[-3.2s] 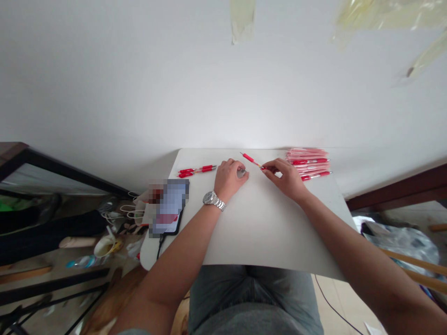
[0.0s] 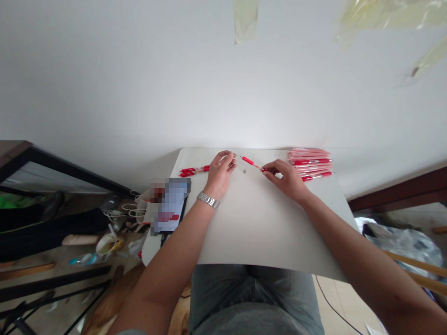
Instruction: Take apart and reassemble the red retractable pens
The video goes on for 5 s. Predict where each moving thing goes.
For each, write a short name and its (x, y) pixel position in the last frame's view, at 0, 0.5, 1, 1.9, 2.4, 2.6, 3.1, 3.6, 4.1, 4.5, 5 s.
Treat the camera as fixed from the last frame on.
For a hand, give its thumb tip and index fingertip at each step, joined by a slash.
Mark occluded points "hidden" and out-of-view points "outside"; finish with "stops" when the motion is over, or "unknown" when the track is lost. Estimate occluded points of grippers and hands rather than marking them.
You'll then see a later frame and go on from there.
left hand: (234, 155)/(231, 155) (236, 155)/(233, 155) (238, 157)/(235, 156) (241, 159)/(238, 158) (243, 160)/(240, 158) (243, 160)/(241, 158) (242, 160)/(241, 158) (239, 160)/(240, 160) (241, 166)/(244, 165) (244, 172)/(245, 168) (243, 172)/(246, 170)

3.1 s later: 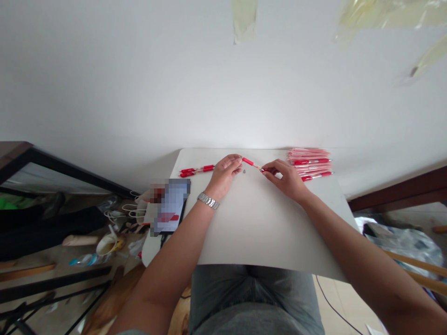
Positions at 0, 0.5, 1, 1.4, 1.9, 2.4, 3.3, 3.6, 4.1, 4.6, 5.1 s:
silver pen tip cone: (244, 171) (244, 171) (244, 171) (244, 170) (244, 169) (243, 168) (236, 155) (237, 156) (240, 157) stops
left hand: (242, 160)/(241, 158) (239, 160)/(240, 160) (241, 166)/(244, 165) (244, 172)/(245, 168) (243, 173)/(246, 170) (242, 170)/(245, 168) (234, 155)/(234, 154) (236, 156)/(235, 154) (239, 157)/(238, 156) (241, 159)/(240, 157) (243, 160)/(241, 157)

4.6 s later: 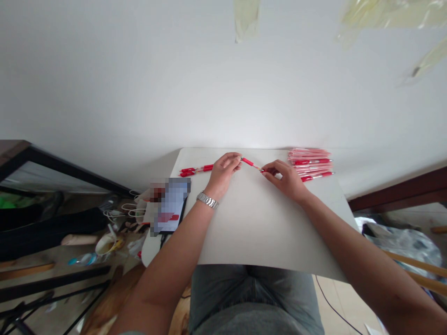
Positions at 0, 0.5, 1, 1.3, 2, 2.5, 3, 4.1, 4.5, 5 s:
right hand: (264, 173)/(263, 171) (264, 172)/(263, 171) (264, 172)/(266, 167) (265, 172)/(266, 167) (265, 172)/(271, 167) (267, 170)/(266, 174) (266, 170)/(271, 169) (268, 167)/(268, 173) (265, 173)/(270, 166) (267, 169)/(269, 168)

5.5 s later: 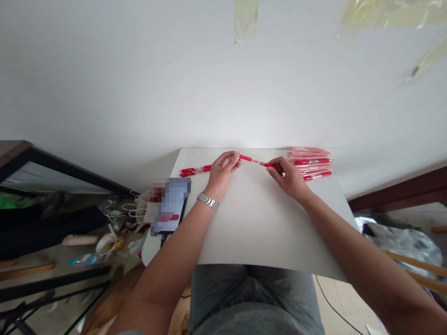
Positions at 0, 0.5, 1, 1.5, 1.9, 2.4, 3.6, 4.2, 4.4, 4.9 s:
red retractable pen: (260, 163) (260, 163) (258, 162) (258, 163) (259, 163) (263, 160) (266, 176) stops
silver pen tip cone: (238, 155) (239, 156) (237, 155) (237, 156) (238, 155) hidden (255, 195) (256, 195) (257, 196) (262, 195)
left hand: (239, 157)/(237, 155) (239, 157)/(238, 155) (237, 155)/(235, 155) (238, 157)/(237, 154) (239, 156)/(237, 155) (243, 160)/(241, 160) (269, 182)/(267, 183) stops
right hand: (268, 168)/(270, 167) (270, 167)/(268, 171) (265, 171)/(269, 168) (267, 170)/(268, 169) (268, 170)/(269, 170) (276, 161)/(276, 159) (272, 163)/(275, 170) (268, 166)/(273, 154) stops

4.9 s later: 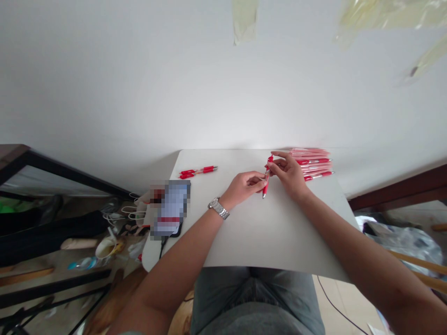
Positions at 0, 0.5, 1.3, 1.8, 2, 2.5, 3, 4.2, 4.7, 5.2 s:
red retractable pen: (267, 176) (267, 176) (267, 176) (267, 176) (267, 176) (267, 176) (267, 172) (306, 151) (311, 156) (310, 157)
left hand: (270, 184)/(269, 182) (270, 185)/(265, 185) (270, 185)/(266, 185) (270, 185)/(267, 185) (270, 185)/(267, 185) (269, 185)/(266, 185) (267, 182)/(265, 181) (248, 168)/(249, 170) stops
right hand: (269, 165)/(272, 155) (267, 165)/(269, 155) (267, 164)/(270, 156) (268, 164)/(270, 156) (268, 164)/(270, 156) (268, 164)/(270, 157) (275, 161)/(271, 160) (299, 152)/(297, 149) (305, 156)/(302, 154) (304, 156)/(300, 156)

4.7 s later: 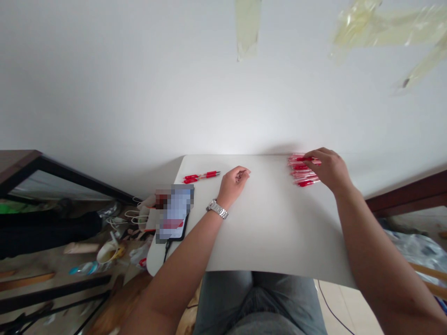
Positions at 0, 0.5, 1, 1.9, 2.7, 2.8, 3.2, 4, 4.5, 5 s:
left hand: (249, 173)/(251, 175) (249, 172)/(251, 175) (249, 172)/(250, 175) (249, 171)/(249, 174) (252, 175)/(253, 176) (252, 176)/(253, 176) (226, 168)/(229, 166) (210, 174)/(209, 174) (208, 175)/(208, 174) (207, 173)/(206, 171)
right hand: (306, 161)/(303, 159) (305, 161)/(301, 161) (305, 159)/(301, 158) (264, 181)/(259, 178) stops

